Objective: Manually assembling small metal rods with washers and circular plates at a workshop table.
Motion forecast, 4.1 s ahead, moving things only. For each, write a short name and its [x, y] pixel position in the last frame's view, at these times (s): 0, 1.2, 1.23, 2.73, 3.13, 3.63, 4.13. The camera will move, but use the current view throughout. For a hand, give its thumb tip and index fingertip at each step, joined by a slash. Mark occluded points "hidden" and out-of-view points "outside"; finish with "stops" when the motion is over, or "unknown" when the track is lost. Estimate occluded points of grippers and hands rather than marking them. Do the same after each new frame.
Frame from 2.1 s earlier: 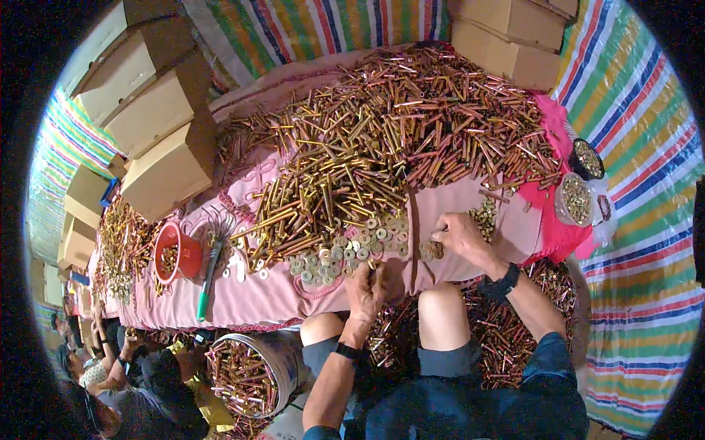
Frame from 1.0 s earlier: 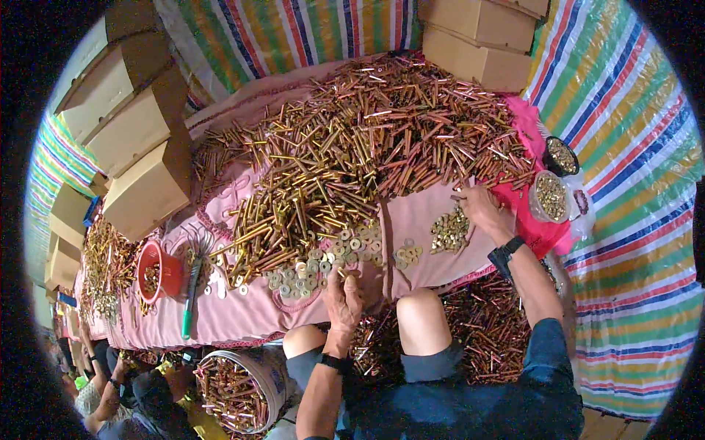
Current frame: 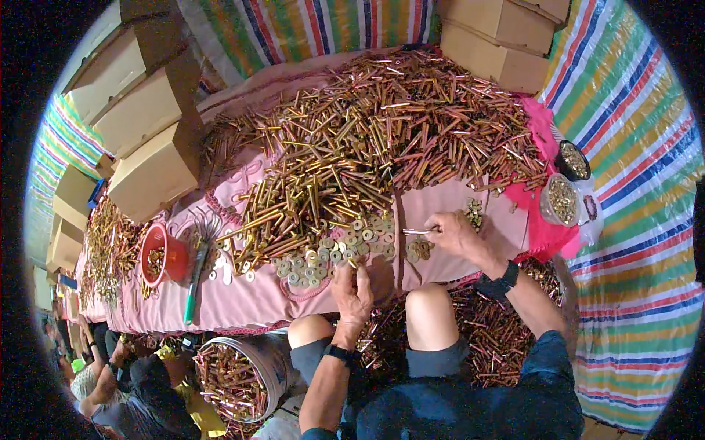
copper-colored metal sleeve: [418, 231] [349, 260] [349, 260] hidden hidden hidden hidden
copper-colored metal sleeve: hidden hidden hidden hidden [419, 173] [412, 198] [413, 205]
right hand: [429, 233]/[426, 222] [369, 265]/[360, 254] [377, 257]/[370, 247] [377, 253]/[375, 247] [423, 182]/[418, 173] [406, 205]/[409, 197] [416, 209]/[416, 200]

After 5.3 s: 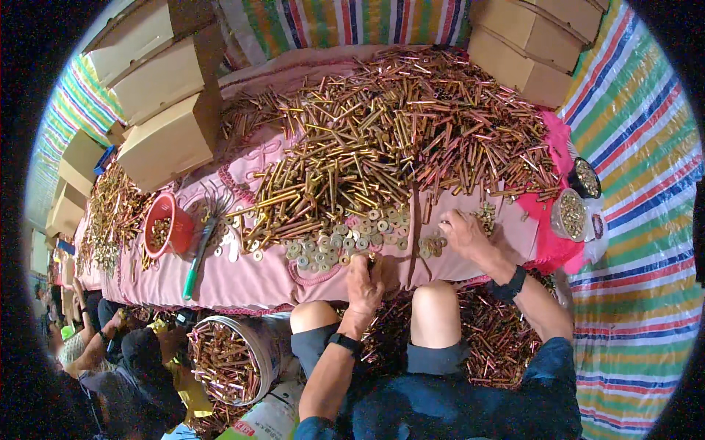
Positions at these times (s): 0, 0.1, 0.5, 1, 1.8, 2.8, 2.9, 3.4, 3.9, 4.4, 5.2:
small bunch of brass bolts: [371, 260] [366, 262] [378, 256] [387, 241] [386, 243] [380, 255] [383, 250] [389, 238] stops
left hand: [376, 264]/[371, 262] [374, 264]/[368, 262] [384, 267]/[377, 250] [390, 264]/[381, 238] [389, 266]/[380, 235] [383, 274]/[379, 250] [384, 273]/[378, 244] [388, 256]/[388, 235] [390, 261]/[385, 241] stops
right hand: [441, 226]/[438, 221] [425, 231]/[421, 227] [396, 249]/[384, 241] [394, 237]/[388, 229] [398, 241]/[393, 234] [385, 256]/[380, 255] [392, 250]/[387, 248] [398, 236]/[394, 227] stops

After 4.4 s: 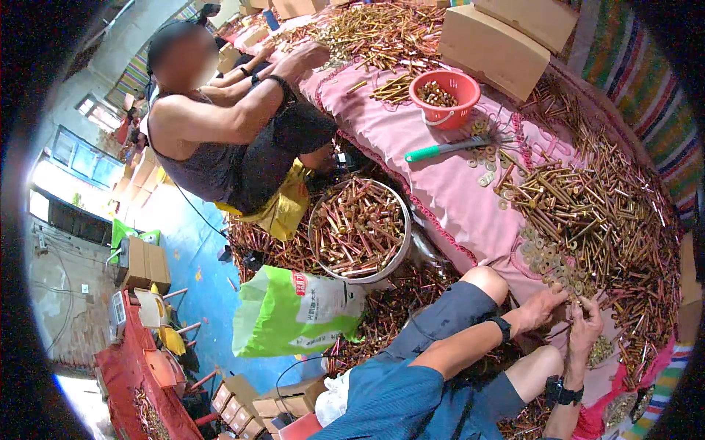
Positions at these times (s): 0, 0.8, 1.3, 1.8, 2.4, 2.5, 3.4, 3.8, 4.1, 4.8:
small bunch of brass bolts: [572, 300] [574, 301] [574, 298] [571, 300] [569, 301] [570, 302] [566, 304] [560, 304] [558, 304] [552, 312]
left hand: [551, 313]/[571, 294] [552, 315]/[570, 294] [553, 310]/[569, 295] [547, 313]/[570, 292] [549, 313]/[564, 296] [548, 313]/[565, 295] [552, 315]/[566, 304] [546, 310]/[560, 300] [546, 309]/[554, 302] [550, 314]/[558, 309]
right hand: [578, 306]/[581, 301] [578, 309]/[582, 299] [582, 306]/[584, 299] [579, 307]/[582, 303] [576, 313]/[579, 303] [575, 314]/[579, 304] [573, 307]/[576, 306] [567, 308]/[574, 304] [564, 308]/[572, 303] [589, 297]/[588, 306]

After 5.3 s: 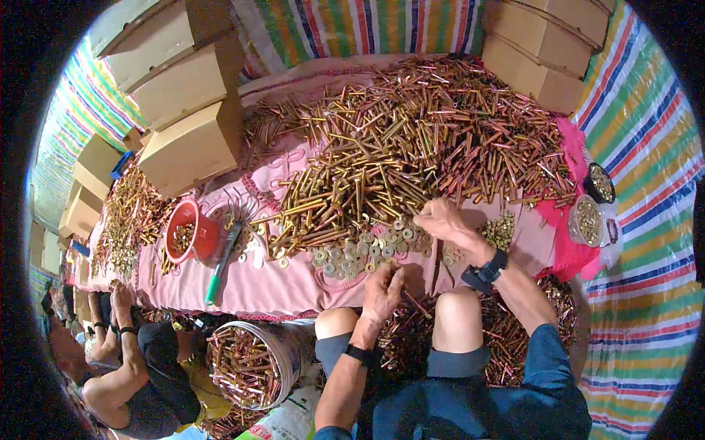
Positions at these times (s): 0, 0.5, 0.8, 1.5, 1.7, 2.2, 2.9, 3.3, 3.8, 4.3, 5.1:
flat metal washer: hidden hidden hidden hidden hidden hidden [429, 241] [406, 258] [406, 259] [408, 259] hidden
copper-colored metal sleeve: hidden [454, 214] [454, 214] [454, 214] [454, 214] [454, 214] [454, 214] [454, 214] [453, 212] [425, 225] [406, 261]
right hand: [419, 219]/[431, 226] [422, 272]/[431, 279] [448, 236]/[449, 240] [431, 235]/[435, 232] [428, 249]/[433, 244] [432, 248]/[431, 238] [434, 244]/[432, 234] [409, 254]/[412, 254] [448, 220]/[458, 222] [421, 239]/[426, 243] [415, 271]/[414, 266]

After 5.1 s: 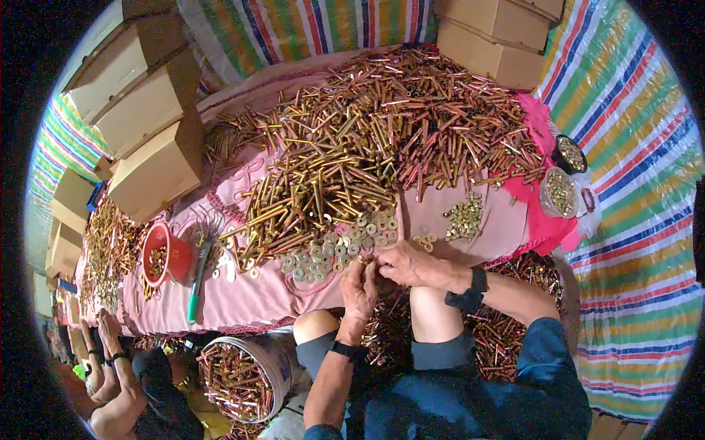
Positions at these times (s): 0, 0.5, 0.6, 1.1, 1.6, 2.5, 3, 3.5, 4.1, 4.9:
left hand: [373, 263]/[372, 258] [376, 262]/[369, 268] [375, 263]/[368, 269] [378, 264]/[373, 266] [376, 269]/[375, 258] stops
right hand: [385, 265]/[384, 261] [439, 218]/[442, 214] [422, 227]/[420, 222] [377, 257]/[372, 244] [376, 256]/[367, 243] [374, 261]/[373, 249] [376, 259]/[369, 251] stops

